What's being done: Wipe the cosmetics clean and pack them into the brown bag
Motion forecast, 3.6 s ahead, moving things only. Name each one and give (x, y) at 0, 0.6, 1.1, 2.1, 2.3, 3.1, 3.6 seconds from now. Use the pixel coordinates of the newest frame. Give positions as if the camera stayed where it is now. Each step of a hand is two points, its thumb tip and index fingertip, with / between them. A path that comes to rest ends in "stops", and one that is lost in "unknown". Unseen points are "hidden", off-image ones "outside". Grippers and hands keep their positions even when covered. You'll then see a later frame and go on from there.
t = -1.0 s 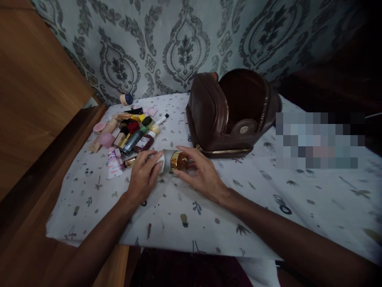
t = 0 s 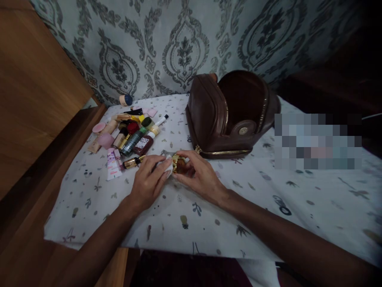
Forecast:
frosted jar with gold lid: (175, 164) (174, 163) (172, 163) (175, 160) (174, 160) (179, 164) (170, 175)
white wipe: (168, 167) (166, 167) (160, 165) (165, 164) (161, 164) (171, 167) (159, 182)
left hand: (166, 170)/(175, 158) (164, 168)/(172, 156) (159, 163)/(165, 153) (164, 167)/(171, 155) (160, 164)/(166, 153) (170, 172)/(177, 157) (162, 162)/(172, 162)
right hand: (174, 173)/(174, 155) (174, 173)/(177, 156) (176, 173)/(172, 152) (175, 170)/(175, 151) (176, 171)/(176, 152) (177, 161)/(179, 158) (171, 182)/(168, 167)

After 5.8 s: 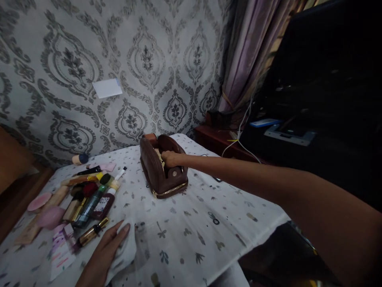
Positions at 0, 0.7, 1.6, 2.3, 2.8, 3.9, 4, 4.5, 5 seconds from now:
white wipe: (124, 250) (122, 249) (119, 229) (119, 233) (125, 236) (125, 229) (126, 229) (105, 234) (38, 200)
left hand: (128, 222)/(127, 219) (128, 220)/(125, 218) (123, 219)/(119, 220) (120, 225)/(117, 225) (127, 223)/(122, 233) (127, 219)/(123, 228) (126, 220)/(121, 231) (106, 223)/(108, 224) (39, 195)/(48, 187)
right hand: (162, 167)/(163, 163) (161, 149)/(161, 152) (203, 181)/(200, 184) (202, 183)/(201, 189) (193, 191)/(192, 194) (165, 177)/(169, 179) (164, 179)/(167, 177) (141, 216)/(135, 216) (127, 226)/(123, 231)

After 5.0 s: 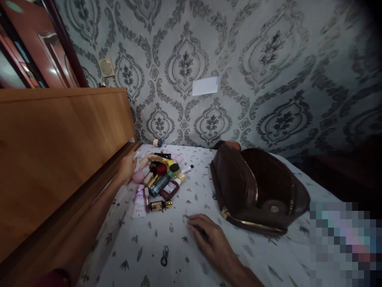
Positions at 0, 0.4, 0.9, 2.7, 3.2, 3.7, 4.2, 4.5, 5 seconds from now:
white wipe: (137, 162) hidden hidden (140, 151) (137, 162) (141, 158) (185, 219) (188, 199) (192, 174)
round pink compact: (133, 162) (133, 162) (133, 162) (133, 162) (137, 160) (144, 157) (196, 223) (195, 220) (195, 216)
left hand: (138, 159)/(142, 156) (156, 160)/(162, 160) (153, 172)/(158, 168) (147, 144)/(145, 145) (141, 161)/(139, 160) (152, 162)/(151, 155) (198, 205)/(196, 205) (201, 176)/(199, 174) (197, 173)/(199, 173)

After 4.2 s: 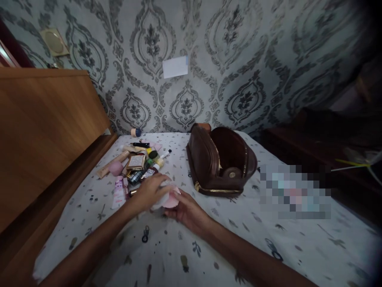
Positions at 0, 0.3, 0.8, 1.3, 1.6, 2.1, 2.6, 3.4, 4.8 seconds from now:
white wipe: (162, 197) (165, 180) (168, 156) (170, 194) (158, 191) (161, 195) (177, 199) (159, 198) (162, 200)
left hand: (173, 183)/(172, 183) (177, 158)/(176, 156) (172, 155)/(174, 155) (172, 180)/(174, 185) (162, 176)/(164, 176) (161, 178)/(164, 176) (184, 207)/(181, 181) (162, 180)/(166, 176) (163, 184)/(172, 177)
right hand: (172, 191)/(166, 188) (173, 193)/(167, 189) (172, 199)/(170, 186) (164, 212)/(166, 195) (167, 210)/(166, 192) (176, 189)/(164, 190) (180, 183)/(168, 186) (176, 188)/(165, 192) (173, 196)/(170, 189)

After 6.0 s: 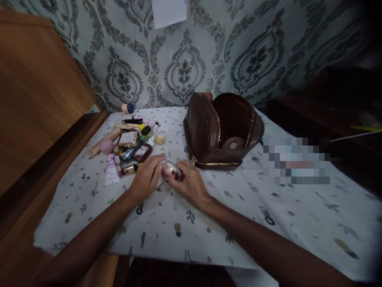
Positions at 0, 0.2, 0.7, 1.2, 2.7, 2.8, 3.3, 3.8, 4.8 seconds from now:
white wipe: (160, 175) (159, 178) (159, 171) (159, 169) (165, 177) (159, 175) (152, 166) (157, 166) (155, 169)
round pink compact: (171, 171) (171, 170) (173, 167) (173, 167) (174, 175) (172, 174) (166, 178) (169, 174) (165, 176)
left hand: (163, 165)/(169, 161) (160, 159)/(165, 165) (160, 161)/(164, 156) (157, 161)/(160, 155) (164, 168)/(171, 167) (158, 162)/(162, 161) (152, 155)/(154, 156) (160, 161)/(165, 161) (161, 160)/(153, 173)
right hand: (169, 174)/(176, 177) (168, 174)/(177, 176) (171, 171)/(176, 173) (171, 170)/(173, 173) (172, 176)/(164, 158) (171, 176)/(164, 160) (163, 181)/(161, 171) (166, 178)/(167, 170) (164, 181)/(162, 174)

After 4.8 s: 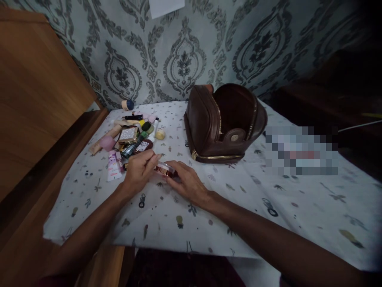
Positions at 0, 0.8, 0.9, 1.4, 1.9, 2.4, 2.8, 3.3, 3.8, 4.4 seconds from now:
white wipe: (155, 163) (147, 158) (148, 158) (156, 162) (150, 161) (154, 163) (153, 164) (145, 160) (141, 153) (158, 157)
round pink compact: (165, 170) (163, 168) (164, 169) (166, 172) (165, 172) (165, 173) (163, 173) (156, 171) (155, 169) (173, 163)
left hand: (160, 155)/(152, 168) (151, 151)/(154, 152) (151, 152)/(155, 153) (159, 160)/(164, 157) (153, 157)/(159, 157) (158, 159)/(162, 158) (157, 160)/(162, 159) (151, 154)/(155, 153) (150, 148)/(149, 147) (164, 152)/(169, 150)
right hand: (165, 176)/(162, 168) (165, 175)/(165, 170) (164, 175)/(164, 169) (164, 178)/(162, 171) (162, 178)/(166, 175) (163, 178)/(165, 175) (162, 178)/(164, 175) (162, 182)/(159, 170) (159, 183)/(159, 164) (165, 172)/(173, 161)

